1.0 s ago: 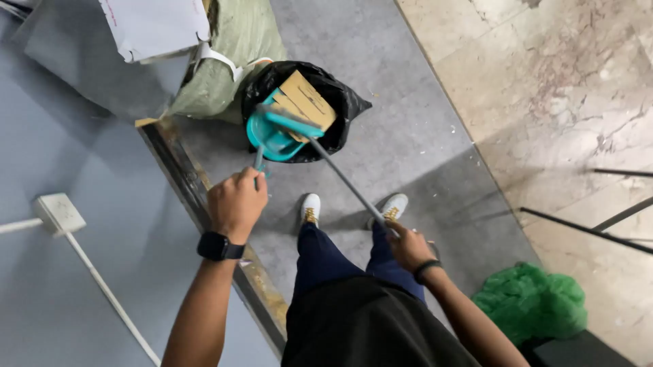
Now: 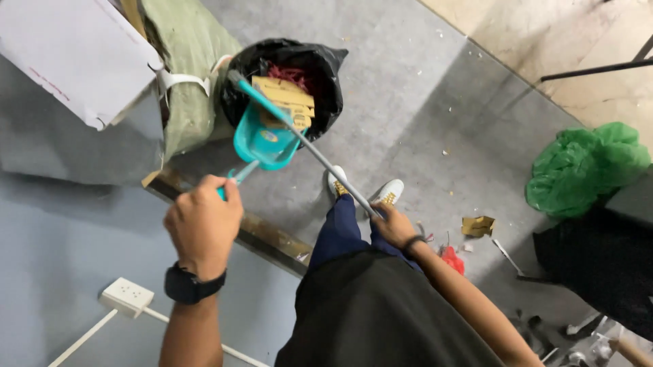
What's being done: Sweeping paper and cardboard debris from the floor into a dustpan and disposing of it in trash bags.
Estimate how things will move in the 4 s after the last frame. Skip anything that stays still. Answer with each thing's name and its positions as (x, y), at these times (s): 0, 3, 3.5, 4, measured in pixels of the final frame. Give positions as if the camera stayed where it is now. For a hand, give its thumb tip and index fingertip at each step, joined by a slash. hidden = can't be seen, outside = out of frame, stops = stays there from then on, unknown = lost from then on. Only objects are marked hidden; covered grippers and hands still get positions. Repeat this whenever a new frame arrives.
teal long-handled dustpan: (265, 145) hidden (382, 97) (365, 122)
teal broom with grey handle: (302, 139) (494, 51) (400, 4) (427, 84)
right hand: (376, 218)/(373, 205) (564, 96)/(548, 90) (458, 64)/(457, 55) (487, 135)/(482, 129)

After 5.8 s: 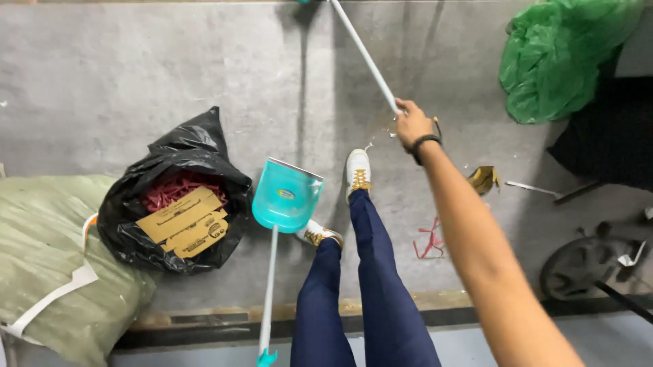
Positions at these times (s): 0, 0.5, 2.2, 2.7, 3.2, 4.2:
teal long-handled dustpan: hidden (295, 172) (393, 97) (418, 112) (438, 124) (472, 107)
teal broom with grey handle: (352, 34) (410, 65) (470, 139) (583, 258) (515, 243) (427, 205)
small torn cardboard box: (484, 179) (484, 179) (484, 179) (484, 179) (492, 194) (463, 145)
crumpled red plastic bag: (481, 236) (481, 236) (481, 236) (481, 236) (481, 236) (414, 172)
long white paper strip: (533, 189) (533, 189) (533, 189) (533, 189) (514, 180) (501, 156)
right hand: (398, 113)/(395, 101) (451, 158)/(448, 145) (450, 216)/(459, 216) (525, 312)/(531, 308) (481, 312)/(486, 299) (377, 255)/(391, 248)

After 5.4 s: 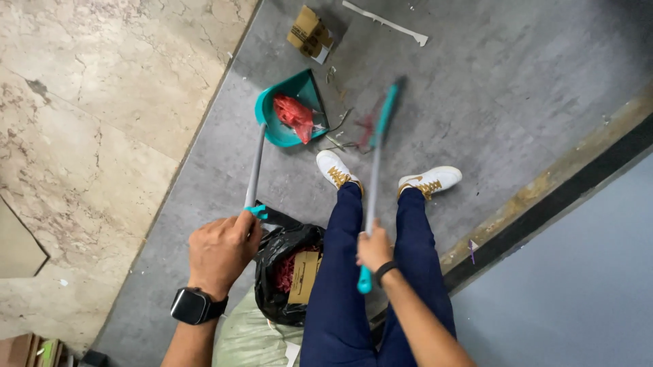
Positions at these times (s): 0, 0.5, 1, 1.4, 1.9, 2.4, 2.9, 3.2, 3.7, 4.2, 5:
teal long-handled dustpan: (288, 112) (277, 122) (258, 140) (237, 153) (216, 168) (210, 181) (199, 207) (190, 217) (175, 222) (174, 226) (139, 257)
teal broom with grey handle: (377, 163) (406, 134) (363, 109) (339, 160) (310, 170) (304, 173) (296, 162) (297, 177) (388, 168) (291, 207) (279, 206)
small torn cardboard box: (310, 34) (310, 34) (292, 44) (175, 132) (194, 82) stops
crumpled red plastic bag: (294, 115) (284, 123) (268, 138) (252, 150) (239, 158) (234, 172) (219, 200) (210, 211) (191, 213) (188, 218) (149, 248)
long white paper strip: (386, 22) (386, 22) (299, 83) (228, 132) (209, 157) (191, 182) (179, 212) (168, 223) (177, 217) (178, 217) (148, 246)
red string scraps: (369, 124) (323, 151) stops
left hand: (247, 220)/(245, 235) (234, 237)/(224, 256) (236, 250)/(231, 257) (239, 260)/(236, 265) (238, 259)/(234, 262) (224, 275)/(218, 279) (219, 290)/(214, 296) (207, 308)/(202, 314) (184, 292)/(180, 304) (190, 293)/(186, 299) (160, 313)/(156, 321)
right hand: (364, 235)/(373, 222) (447, 248)/(451, 219) (382, 196)/(387, 165) (394, 243)/(392, 218) (360, 247)/(359, 220) (358, 245)/(354, 217) (344, 231)/(342, 211) (359, 253)/(357, 224) (412, 227)/(424, 215) (305, 269)/(309, 258) (303, 274)/(310, 258)

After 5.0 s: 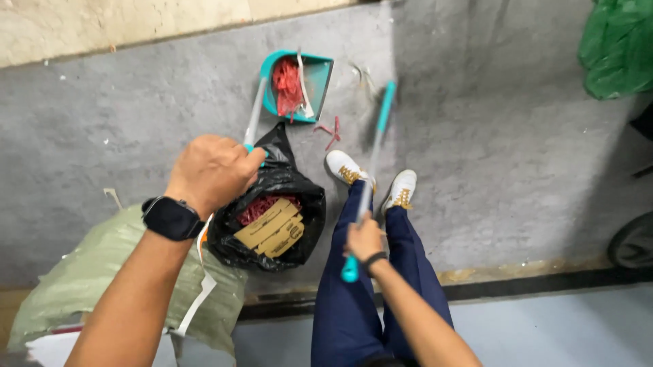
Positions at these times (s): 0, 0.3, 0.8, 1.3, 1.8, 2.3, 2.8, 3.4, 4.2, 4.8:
teal long-handled dustpan: (294, 88) (282, 86) (264, 122) outside outside outside outside (248, 350) outside outside
teal broom with grey handle: (375, 155) (339, 159) (348, 167) (333, 252) (317, 342) (302, 365) (319, 357) (326, 336) (429, 179) (326, 148)
crumpled red plastic bag: (287, 86) (288, 84) (303, 106) (319, 192) (268, 264) (271, 229) (282, 198) stops
long white paper strip: (304, 86) (304, 84) (276, 73) (265, 202) (242, 276) (240, 245) (260, 244) (276, 225) stops
red string scraps: (331, 133) (310, 131) (299, 146) stops
left hand: (250, 163)/(243, 167) (243, 164)/(233, 170) (217, 260)/(214, 276) outside outside outside outside (405, 279)/(416, 281) outside unknown
right hand: (350, 228)/(358, 218) (353, 239)/(357, 225) (403, 273)/(403, 239) unknown

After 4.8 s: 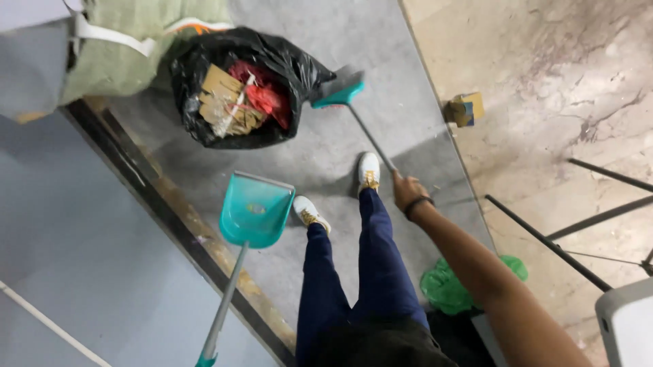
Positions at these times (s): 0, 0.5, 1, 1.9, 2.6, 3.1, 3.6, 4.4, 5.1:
teal long-handled dustpan: (247, 224) (299, 228) (361, 144) (332, 167) (329, 166) (321, 167) (300, 172) (271, 220) (198, 255)
teal broom with grey handle: (363, 125) (439, 156) (539, 137) (459, 183) (445, 184) (341, 205) (370, 200) (404, 268) (359, 275)
small torn cardboard box: (465, 109) (465, 109) (465, 109) (465, 109) (465, 109) (307, 158) (315, 161) (276, 202) (200, 253)
right hand: (406, 191)/(397, 173) (493, 239)/(481, 216) (524, 200)/(533, 188) (437, 245)/(445, 237) (426, 231)/(433, 221) (347, 271)/(352, 255) (349, 248)/(359, 242) (388, 320)/(397, 312) (350, 315)/(360, 309)

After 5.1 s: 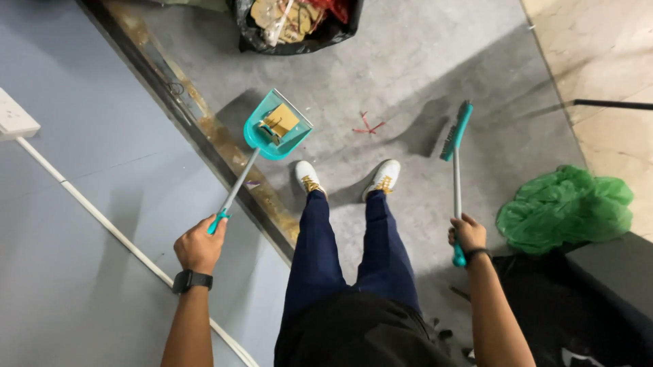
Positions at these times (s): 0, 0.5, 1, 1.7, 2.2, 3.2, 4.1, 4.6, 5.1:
teal long-handled dustpan: (276, 127) (235, 126) (210, 124) (120, 108) outside outside (256, 334) (279, 312) (286, 319)
teal broom with grey handle: (456, 171) (297, 150) (277, 142) (336, 159) (417, 167) (484, 121) (317, 158) (252, 175) (278, 251)
small torn cardboard box: (279, 122) (220, 119) (171, 114) (52, 113) outside (298, 61) stops
red string scraps: (368, 125) (327, 143) (283, 123) hidden hidden hidden hidden hidden hidden
left hand: (222, 220)/(214, 217) (194, 190)/(188, 187) (188, 198)/(183, 195) (96, 218)/(91, 218) (266, 115)/(266, 125) (430, 26)/(439, 46) (308, 336)/(313, 334) (313, 329)/(315, 330) (328, 321)/(329, 324)
right hand: (449, 218)/(458, 214) (286, 199)/(294, 191) (272, 197)/(283, 185) (349, 241)/(364, 223) (425, 227)/(432, 215) (492, 150)/(491, 144) (381, 153)/(371, 135) (303, 167)/(288, 160) (314, 241)/(306, 228)

